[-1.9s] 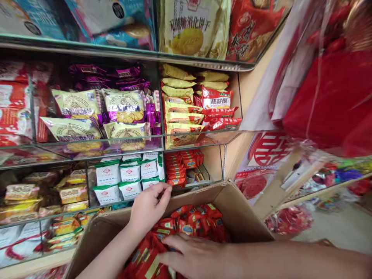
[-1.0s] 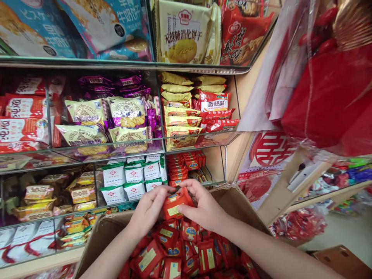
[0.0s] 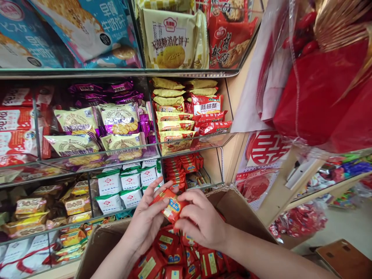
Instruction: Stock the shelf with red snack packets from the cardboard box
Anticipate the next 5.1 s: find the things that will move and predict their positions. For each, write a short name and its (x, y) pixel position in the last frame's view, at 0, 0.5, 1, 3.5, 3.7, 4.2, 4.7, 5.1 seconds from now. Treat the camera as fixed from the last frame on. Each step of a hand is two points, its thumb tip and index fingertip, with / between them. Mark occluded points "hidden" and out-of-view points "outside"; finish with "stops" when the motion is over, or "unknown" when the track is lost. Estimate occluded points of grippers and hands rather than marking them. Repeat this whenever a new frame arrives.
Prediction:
red snack packet: (171, 205) (179, 204) (190, 168) hidden hidden hidden hidden hidden
red snack packet: hidden hidden hidden hidden (177, 232) (184, 215) (188, 206) (182, 201)
left hand: (169, 197)/(163, 178) (171, 198)/(168, 179) (172, 204)/(179, 200) (173, 202)/(178, 199) (158, 191)/(170, 192) (171, 197)/(171, 210) (173, 196)/(183, 197) (177, 208)/(171, 182)
right hand: (177, 226)/(179, 221) (182, 202)/(184, 189) (194, 171)/(189, 167) outside/(167, 271) (180, 257)/(171, 222) (188, 189)/(192, 203) (194, 201)/(198, 208) (189, 208)/(187, 189)

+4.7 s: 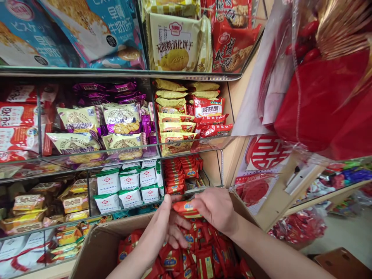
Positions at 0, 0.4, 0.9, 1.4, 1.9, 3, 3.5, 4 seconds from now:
red snack packet: (187, 208) (181, 202) (196, 171) (188, 168) (187, 170) hidden hidden hidden
left hand: (172, 197)/(182, 199) (176, 209)/(171, 183) (170, 204)/(173, 190) (173, 209)/(180, 208) (174, 211)/(182, 210) (175, 214)/(183, 212) (178, 216)/(184, 215) (176, 213)/(182, 206)
right hand: (193, 203)/(197, 210) (187, 210)/(187, 191) (199, 174)/(198, 167) (195, 177)/(190, 169) (192, 180)/(188, 168) outside outside outside/(198, 276)

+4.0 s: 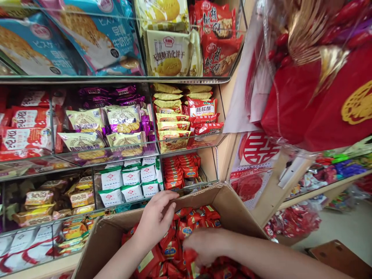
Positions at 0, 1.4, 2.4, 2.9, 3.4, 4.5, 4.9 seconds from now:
red snack packet: (191, 257) (187, 176) (178, 175) (191, 172) (191, 175) stops
left hand: (174, 204)/(180, 197) (174, 168)/(181, 180) (179, 179)/(170, 165) (177, 182)/(175, 170) (179, 184)/(180, 173) (182, 187)/(185, 188) (185, 191)/(187, 192)
right hand: outside/(195, 261) (193, 172)/(198, 180) (182, 179)/(184, 170) (194, 173)/(190, 165) (195, 181)/(196, 168) (184, 215)/(188, 217) (211, 246)/(199, 235)

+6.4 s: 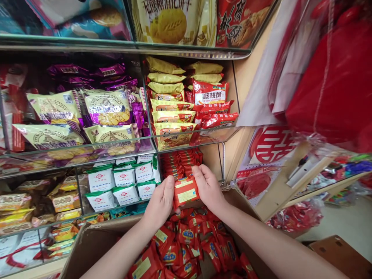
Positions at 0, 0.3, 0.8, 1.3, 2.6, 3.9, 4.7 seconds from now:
red snack packet: (186, 191) (189, 188) (183, 180) (196, 172) (191, 177) (193, 179) hidden
left hand: (176, 177)/(181, 191) (174, 172)/(189, 189) (183, 188)/(176, 169) (180, 184)/(176, 175) (191, 206)/(190, 211) (192, 200)/(190, 207) (182, 181)/(180, 194)
right hand: (194, 168)/(197, 180) (198, 171)/(201, 179) (190, 183)/(191, 167) (203, 171)/(199, 160) (190, 179)/(195, 164) (199, 259)/(187, 243) (185, 171)/(195, 187)

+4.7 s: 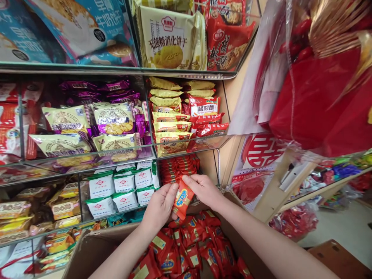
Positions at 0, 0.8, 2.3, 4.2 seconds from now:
red snack packet: (183, 198) (192, 181) (189, 178) hidden
left hand: (181, 186)/(179, 198) (187, 205)/(189, 210) (199, 205)/(189, 185) unknown
right hand: (184, 176)/(193, 191) (196, 185)/(190, 174) (190, 183)/(186, 171) (191, 202)/(190, 191)

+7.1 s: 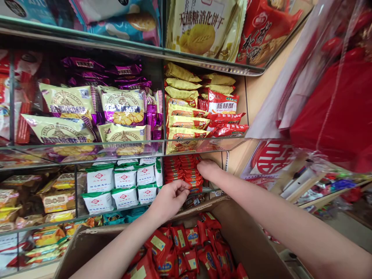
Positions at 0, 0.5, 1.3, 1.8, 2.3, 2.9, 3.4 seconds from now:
red snack packet: (198, 163) (201, 164) (210, 168) (210, 168) (210, 168) hidden hidden
red snack packet: hidden hidden (209, 260) (191, 192) (191, 179) (207, 167) (200, 165)
left hand: (189, 192)/(191, 191) (190, 191)/(192, 191) (192, 192)/(192, 192) (187, 180)/(185, 191) (192, 184)/(189, 180) (190, 188)/(189, 186) (188, 192)/(189, 191)
right hand: (198, 171)/(200, 169) (209, 175)/(205, 176) outside/(221, 271) (193, 175)/(192, 185) (194, 187)/(192, 181) (210, 167)/(207, 160) (203, 167)/(202, 167)

